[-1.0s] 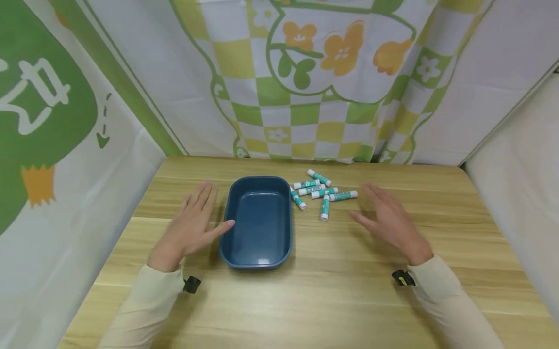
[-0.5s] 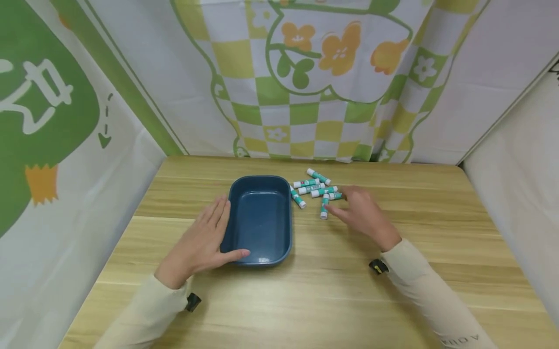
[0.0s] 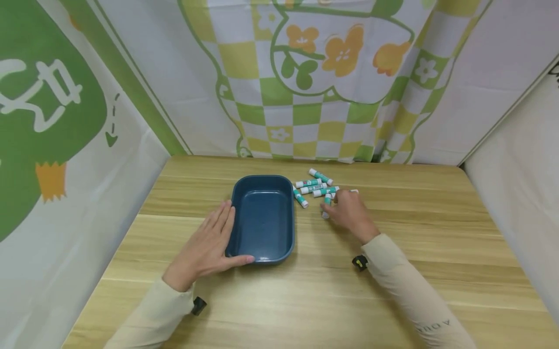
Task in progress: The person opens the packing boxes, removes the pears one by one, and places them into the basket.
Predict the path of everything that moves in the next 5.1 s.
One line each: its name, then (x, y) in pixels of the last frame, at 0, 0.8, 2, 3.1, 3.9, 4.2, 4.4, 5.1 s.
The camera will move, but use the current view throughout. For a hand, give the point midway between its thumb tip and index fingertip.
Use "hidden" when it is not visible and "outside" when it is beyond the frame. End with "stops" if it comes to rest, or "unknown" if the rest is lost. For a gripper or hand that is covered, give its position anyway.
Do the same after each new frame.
green and white glue stick: (327, 205) (327, 204) (327, 195) (271, 217) (257, 245) (258, 255) stops
right hand: (320, 208) (321, 213) (323, 201) (270, 220) (256, 246) (256, 242) (264, 228) (294, 196)

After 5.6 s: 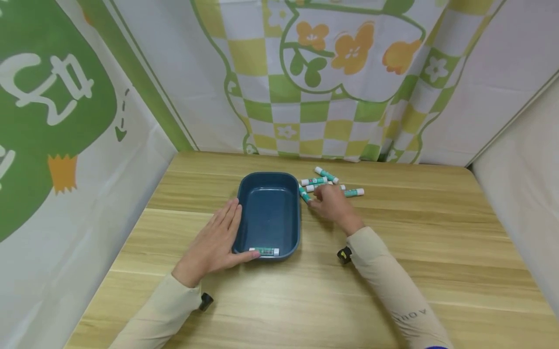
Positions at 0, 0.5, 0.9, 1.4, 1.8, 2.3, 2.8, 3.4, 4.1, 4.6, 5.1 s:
green and white glue stick: (305, 196) (305, 195) (306, 195) (312, 191) (311, 183) (295, 192) (276, 209) (266, 229) (267, 240) stops
right hand: (306, 202) (302, 203) (305, 203) (308, 197) (308, 191) (295, 198) (279, 213) (268, 229) (274, 224) (300, 205) (324, 195)

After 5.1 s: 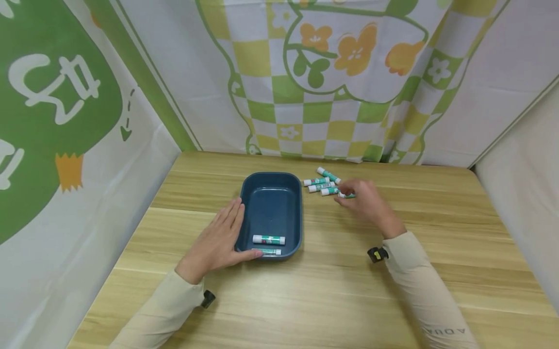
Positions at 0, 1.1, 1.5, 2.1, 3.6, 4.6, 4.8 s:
green and white glue stick: (349, 195) (344, 195) (347, 195) (352, 195) (330, 186) (302, 206) (299, 208)
right hand: (327, 195) (335, 197) (338, 196) (342, 196) (317, 185) (296, 203) (297, 207)

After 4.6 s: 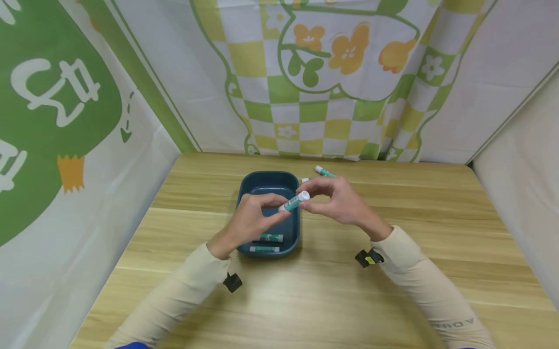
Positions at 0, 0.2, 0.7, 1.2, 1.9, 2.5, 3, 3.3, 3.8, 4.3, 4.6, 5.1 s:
green and white glue stick: (294, 202) (292, 205) (291, 214) (278, 215) (271, 227) (264, 233) stops
left hand: (283, 209) (277, 209) (270, 212) (252, 221) (241, 229) unknown
right hand: (292, 200) (293, 204) (288, 216) (278, 217) (268, 226) (278, 218) (318, 190) (332, 186) (333, 186) (330, 189) stops

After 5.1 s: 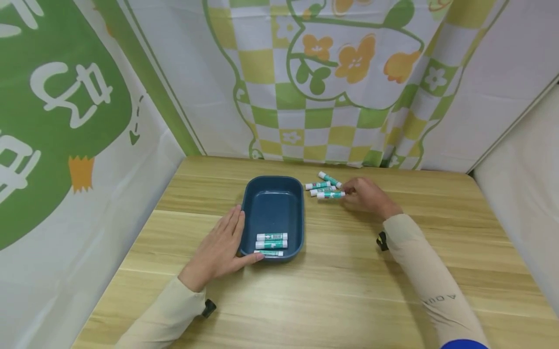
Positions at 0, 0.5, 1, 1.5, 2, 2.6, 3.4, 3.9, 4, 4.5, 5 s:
green and white glue stick: (331, 195) (318, 189) (295, 201) (275, 217) (270, 231) stops
right hand: (332, 194) (320, 190) (298, 203) (278, 217) (272, 225) (302, 194) (322, 192) (321, 194) (321, 195) (320, 199) (319, 189)

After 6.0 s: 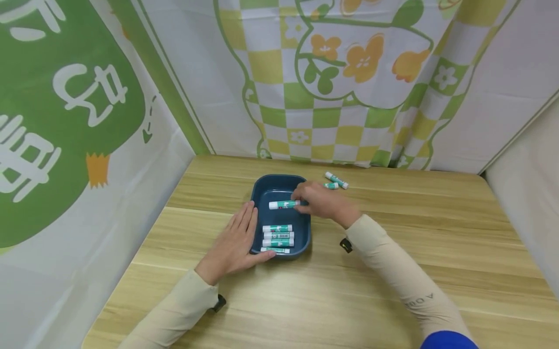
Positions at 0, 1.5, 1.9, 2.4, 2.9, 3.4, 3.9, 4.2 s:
green and white glue stick: (284, 205) (277, 221) stops
right hand: (286, 205) (284, 202) (304, 186) (321, 184) (324, 187) (324, 192) stops

